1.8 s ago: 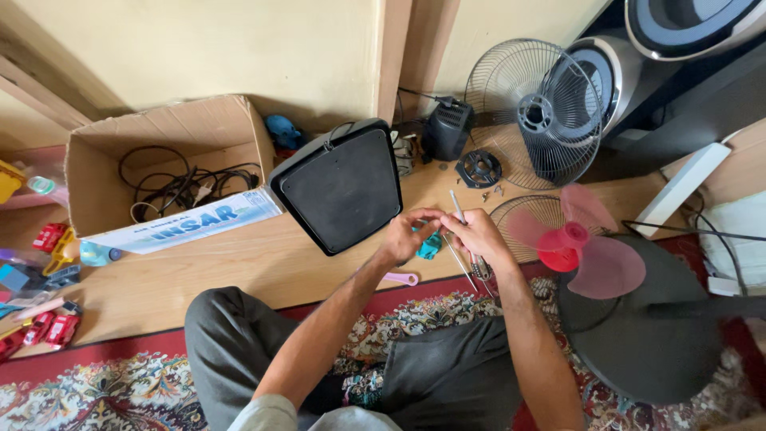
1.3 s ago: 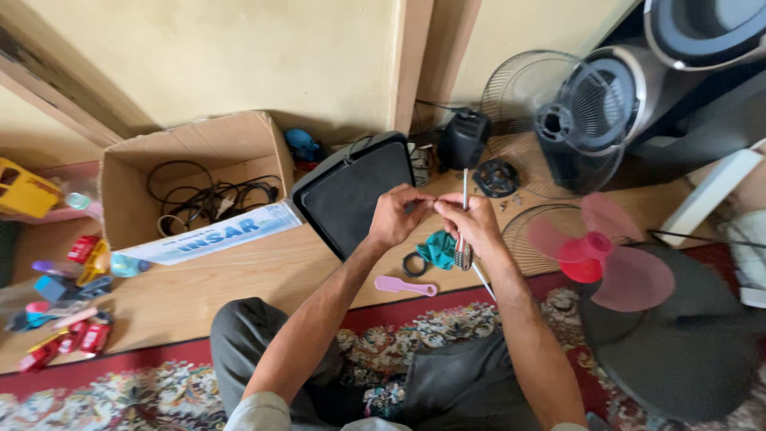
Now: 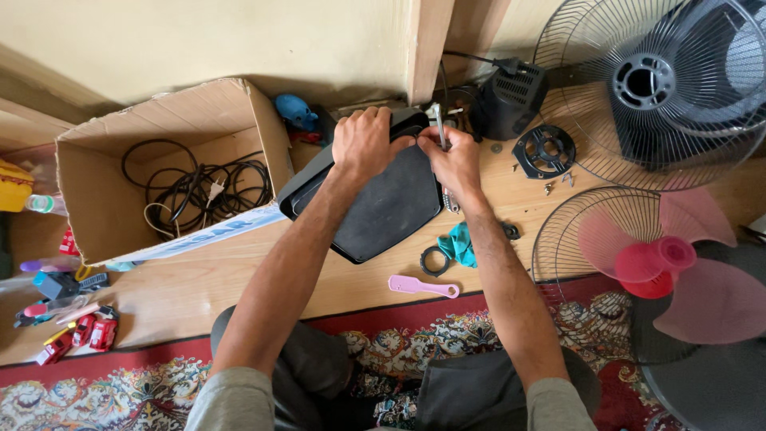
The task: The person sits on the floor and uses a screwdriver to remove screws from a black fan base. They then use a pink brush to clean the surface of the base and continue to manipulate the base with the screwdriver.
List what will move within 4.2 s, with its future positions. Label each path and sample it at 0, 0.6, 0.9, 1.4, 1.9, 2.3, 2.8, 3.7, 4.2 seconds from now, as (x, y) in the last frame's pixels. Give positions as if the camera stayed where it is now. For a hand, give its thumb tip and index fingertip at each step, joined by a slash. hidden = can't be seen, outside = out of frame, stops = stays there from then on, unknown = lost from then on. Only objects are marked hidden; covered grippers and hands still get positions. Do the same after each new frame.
black fan base: (371, 198) (364, 195) (362, 202) (359, 194) (363, 193) (359, 194) (355, 190) (338, 244) (338, 244)
screwdriver with flag-pattern handle: (445, 162) (445, 162) (441, 166) (439, 175) (462, 192) (471, 185) (470, 193) (420, 258) (375, 296)
left hand: (413, 143)/(382, 124) (412, 143)/(386, 115) (405, 137)/(411, 124) (404, 137)/(403, 133) (405, 137)/(403, 134) (403, 139)/(402, 132) (400, 131)/(404, 120) (422, 263)/(424, 269) (378, 317)/(377, 292)
right hand: (420, 140)/(421, 138) (420, 135)/(421, 137) (416, 140)/(421, 140) (433, 157)/(431, 134) (447, 177)/(449, 148) (458, 162)/(458, 163) (455, 168)/(454, 170) (540, 197)/(529, 188) (484, 292)/(479, 278)

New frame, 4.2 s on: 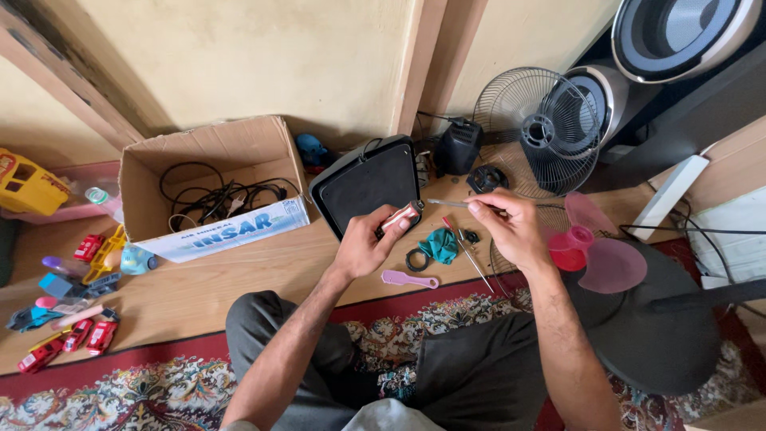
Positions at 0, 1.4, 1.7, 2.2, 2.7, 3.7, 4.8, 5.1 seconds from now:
screwdriver with flag-pattern handle: (402, 217) (460, 206) (468, 209) (449, 211) (444, 212) (442, 199) stops
left hand: (407, 223)/(403, 217) (446, 221)/(452, 220) (421, 198)/(430, 202) (410, 185)/(421, 181) (412, 182)/(420, 181) (410, 182)/(418, 180) stops
right hand: (472, 208)/(468, 202) (458, 213)/(449, 209) (465, 206)/(461, 205) (446, 216)/(449, 202) (442, 213)/(444, 199) (440, 204)/(439, 187) (449, 210)/(439, 190) (439, 198)/(441, 184)

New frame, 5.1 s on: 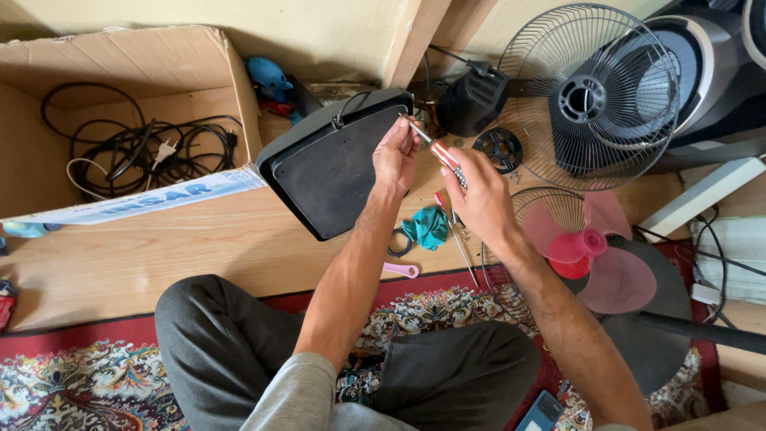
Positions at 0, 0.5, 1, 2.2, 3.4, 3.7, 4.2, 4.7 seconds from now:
black fan base: (333, 164) (333, 164) (333, 164) (333, 164) (366, 162) (364, 161) (364, 165) (371, 158)
screwdriver with flag-pattern handle: (443, 156) (451, 157) (445, 156) (445, 153) (452, 149) (459, 148) (460, 146) (463, 143)
left hand: (403, 123)/(407, 118) (406, 124)/(407, 116) (403, 126)/(403, 118) (422, 126)/(425, 127) (403, 109)/(398, 74) stops
right hand: (446, 170)/(452, 150) (451, 180)/(467, 150) (455, 176)/(459, 149) (449, 171)/(468, 149) (454, 164)/(464, 147) (454, 167)/(467, 149) (474, 158)/(470, 145) (475, 149)/(471, 141)

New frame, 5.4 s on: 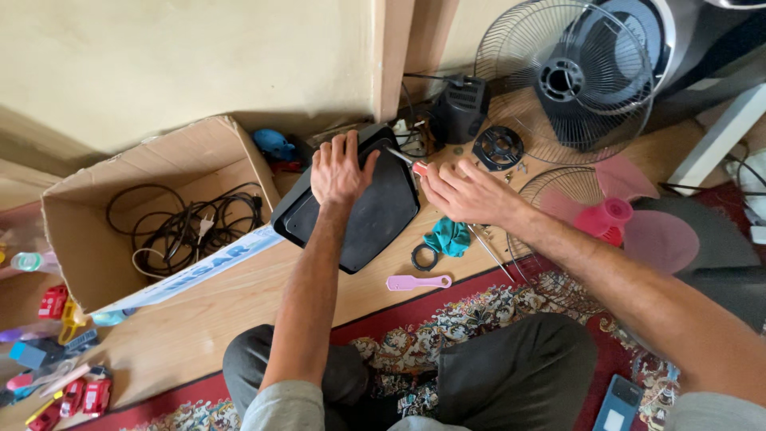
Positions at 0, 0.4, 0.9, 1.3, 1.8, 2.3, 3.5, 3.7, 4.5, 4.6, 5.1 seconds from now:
right hand: (438, 187)/(428, 169) (427, 179)/(427, 159) (435, 195)/(428, 162) (430, 189)/(418, 170) (428, 176)/(426, 171) (438, 188)/(427, 173) (447, 194)/(431, 176) (446, 196)/(430, 185) (444, 168)/(454, 153) (450, 167)/(457, 159) (456, 175)/(441, 160)

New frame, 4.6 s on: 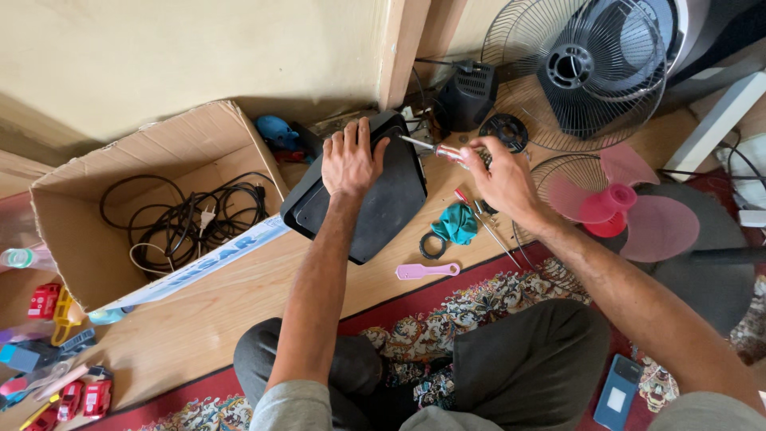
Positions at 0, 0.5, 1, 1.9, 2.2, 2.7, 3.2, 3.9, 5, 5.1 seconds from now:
right hand: (467, 154)/(473, 147) (474, 162)/(460, 146) (453, 170)/(484, 157) (461, 169)/(447, 150) (451, 170)/(453, 161) (455, 174)/(440, 154) (439, 169)/(435, 151) (449, 166)/(439, 149) (449, 174)/(447, 145) (454, 168)/(443, 151)

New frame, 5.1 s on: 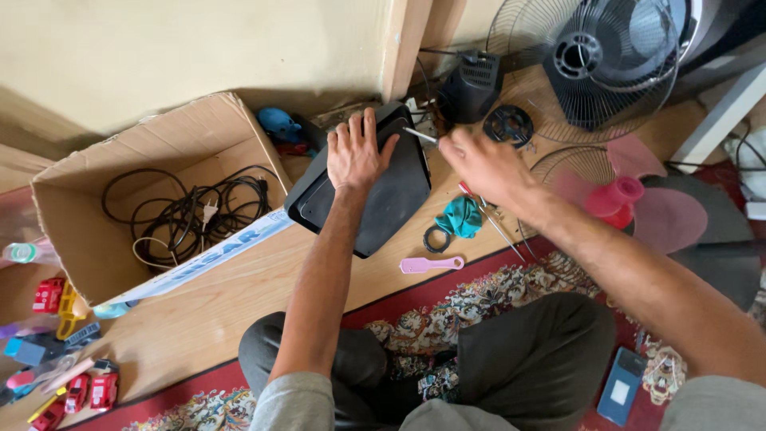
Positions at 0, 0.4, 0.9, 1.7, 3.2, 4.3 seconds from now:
screwdriver with flag-pattern handle: (444, 144) (438, 148) (447, 161) (437, 149) (449, 152) (435, 152)
right hand: (461, 159)/(451, 141) (457, 165)/(441, 138) (442, 152)/(440, 151) (452, 161)/(442, 144) (450, 161)/(447, 146) (454, 171)/(437, 146)

